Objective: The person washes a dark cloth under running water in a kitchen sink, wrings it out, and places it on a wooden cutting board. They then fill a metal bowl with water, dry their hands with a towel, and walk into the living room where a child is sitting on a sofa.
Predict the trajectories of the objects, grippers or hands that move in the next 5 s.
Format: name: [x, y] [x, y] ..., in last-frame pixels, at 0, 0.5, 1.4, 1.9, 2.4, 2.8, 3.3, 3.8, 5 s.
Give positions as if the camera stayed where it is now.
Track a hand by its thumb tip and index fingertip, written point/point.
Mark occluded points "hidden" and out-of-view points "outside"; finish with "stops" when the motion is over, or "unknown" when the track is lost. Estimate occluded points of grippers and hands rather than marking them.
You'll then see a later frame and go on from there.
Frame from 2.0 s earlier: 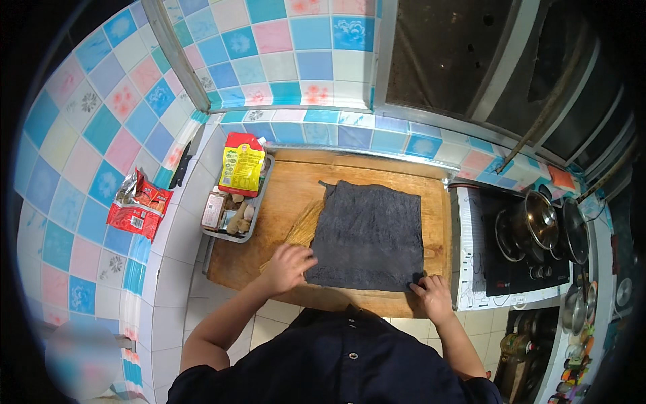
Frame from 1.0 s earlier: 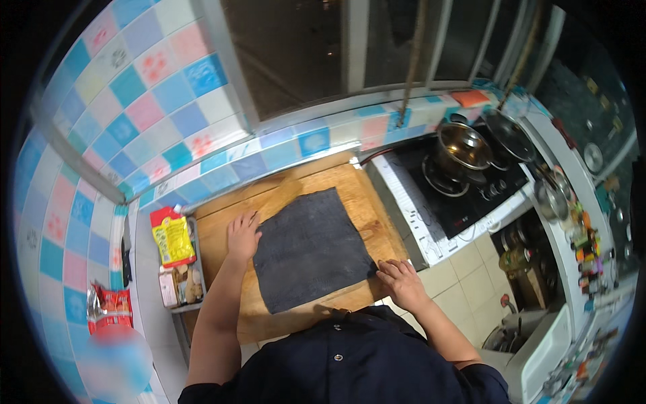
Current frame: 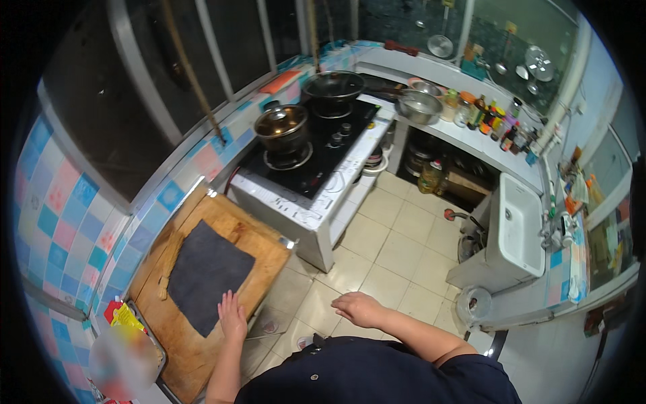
large metal bowl: [419, 107] [419, 107] [419, 107] [419, 107] [418, 109] [436, 121] [493, 166] [524, 203] [502, 238]
left hand: [247, 307]/[240, 294] [436, 281]/[442, 282] [405, 139]/[403, 137] [409, 116]/[405, 118] [408, 124]/[408, 126] [417, 131]/[417, 133] [469, 153]/[469, 155] [506, 187]/[506, 190] [492, 216]/[491, 214]
right hand: [340, 312]/[337, 305] [433, 306]/[437, 280] [461, 187]/[464, 174] [487, 167]/[489, 159] [483, 153]/[484, 148] [480, 150]/[481, 146] [562, 216]/[570, 215] [574, 249]/[583, 247] [535, 219]/[539, 221]

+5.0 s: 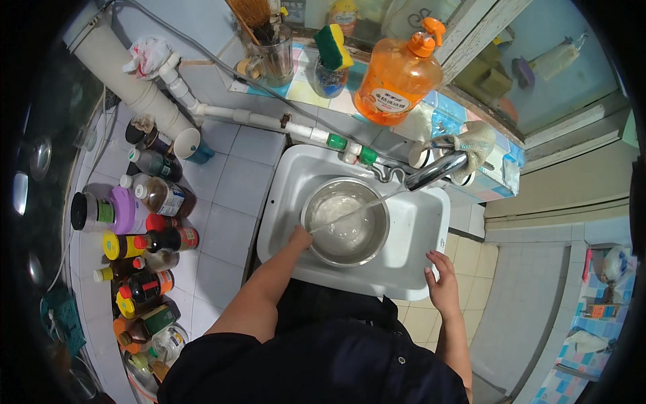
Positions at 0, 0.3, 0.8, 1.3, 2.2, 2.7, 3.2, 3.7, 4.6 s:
left hand: [309, 237]/[299, 231] [313, 240]/[308, 238] [323, 206]/[330, 206] [344, 185]/[338, 178] [356, 192]/[348, 189] [365, 213]/[359, 212] [370, 183]/[381, 188] [344, 189]/[355, 190] [335, 189]/[341, 188]
right hand: [428, 270]/[430, 256] [421, 272]/[421, 259] [376, 218]/[365, 219] [348, 183]/[327, 186] [358, 198]/[336, 201] [329, 241]/[317, 234] [349, 209]/[344, 192] [475, 177]/[483, 164] [469, 173]/[467, 172]

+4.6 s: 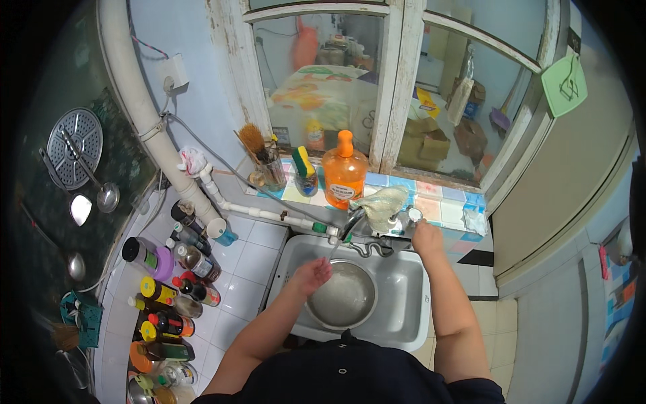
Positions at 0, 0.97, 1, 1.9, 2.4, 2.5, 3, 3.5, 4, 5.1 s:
pale green towel: [384, 205] [384, 205] [384, 205] [387, 245] [353, 288] [361, 279] [378, 282] [512, 319] [541, 310] [527, 173]
left hand: [320, 261]/[324, 260] [325, 261]/[329, 257] [324, 261]/[328, 257] [334, 270]/[340, 269] [354, 277]/[365, 280] [353, 272]/[363, 273] [372, 264]/[387, 264] [502, 302]/[504, 310] [541, 299]/[539, 300] [518, 171]/[521, 177]
right hand: [420, 228]/[421, 228] [403, 207]/[398, 182] [403, 206]/[399, 183] [413, 248]/[411, 251] [363, 284]/[367, 271] [374, 276]/[379, 260] [382, 270]/[381, 259] [518, 309]/[515, 299] [542, 313]/[536, 308] [523, 170]/[519, 169]

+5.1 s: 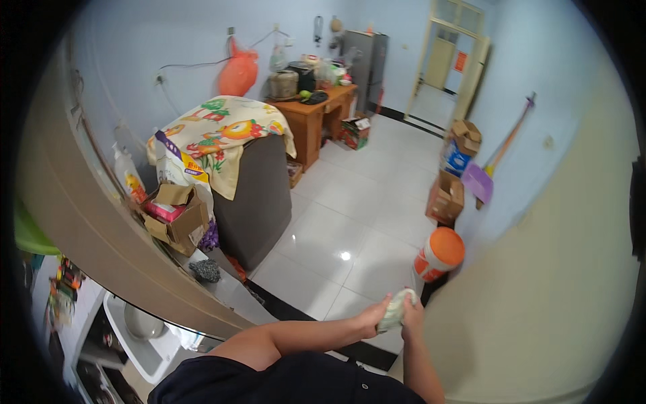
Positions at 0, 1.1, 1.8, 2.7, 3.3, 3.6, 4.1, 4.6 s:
pale green towel: [397, 309] [403, 163] [416, 131] [423, 108] [420, 95] [420, 93] [427, 90] [426, 84]
left hand: [389, 294]/[399, 304] [399, 157]/[405, 161] [405, 128]/[407, 131] [421, 104]/[425, 109] [416, 95]/[420, 96] [417, 87]/[420, 90] [426, 86]/[427, 88] [423, 83]/[425, 84]
right hand: [405, 296]/[403, 289] [403, 155]/[405, 147] [427, 126]/[420, 126] [423, 103]/[424, 104] [420, 93]/[419, 92] [424, 92]/[421, 95] [432, 90]/[428, 91] [424, 82]/[425, 81]

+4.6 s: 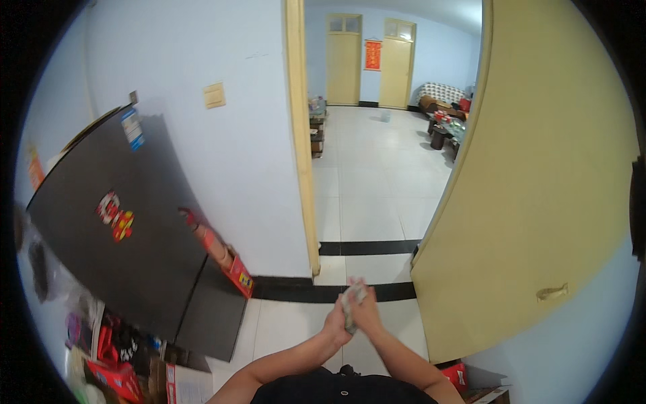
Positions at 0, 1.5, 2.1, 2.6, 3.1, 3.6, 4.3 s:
pale green towel: [352, 305] [386, 152] [385, 140] [408, 129] [400, 119] [403, 117] [393, 106]
left hand: [338, 295]/[350, 291] [382, 148]/[389, 153] [391, 143]/[394, 144] [403, 130]/[408, 133] [399, 121]/[403, 124] [400, 111]/[402, 114] [391, 108]/[394, 110]
right hand: [342, 300]/[344, 285] [386, 142]/[389, 139] [386, 131]/[388, 128] [410, 121]/[408, 123] [401, 112]/[401, 112] [410, 115]/[405, 117] [392, 105]/[389, 104]

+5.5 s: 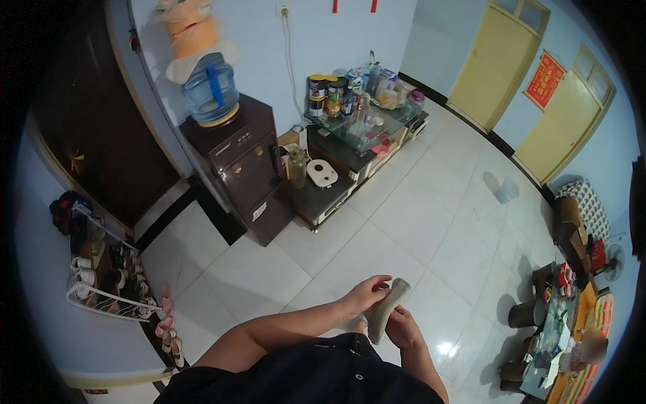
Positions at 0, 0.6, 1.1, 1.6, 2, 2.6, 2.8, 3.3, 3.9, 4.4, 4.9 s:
pale green towel: [387, 308] [437, 225] [423, 160] [421, 145] [431, 128] [439, 128] [432, 116] [435, 105] [458, 123] [493, 170] [500, 158]
left hand: [388, 286]/[393, 282] [427, 214]/[428, 216] [405, 146]/[404, 147] [409, 137]/[408, 134] [418, 125]/[415, 126] [404, 123]/[405, 128] [416, 113]/[416, 122] [435, 104]/[440, 112] [460, 128]/[463, 132] [496, 167]/[496, 174] [506, 164]/[506, 171]
right hand: [392, 308]/[381, 300] [445, 226]/[439, 225] [441, 164]/[440, 163] [432, 154]/[433, 145] [437, 125]/[435, 128] [443, 124]/[437, 128] [435, 116]/[432, 115] [430, 101]/[437, 96] [456, 114]/[462, 109] [502, 168]/[502, 171] [503, 149]/[508, 151]

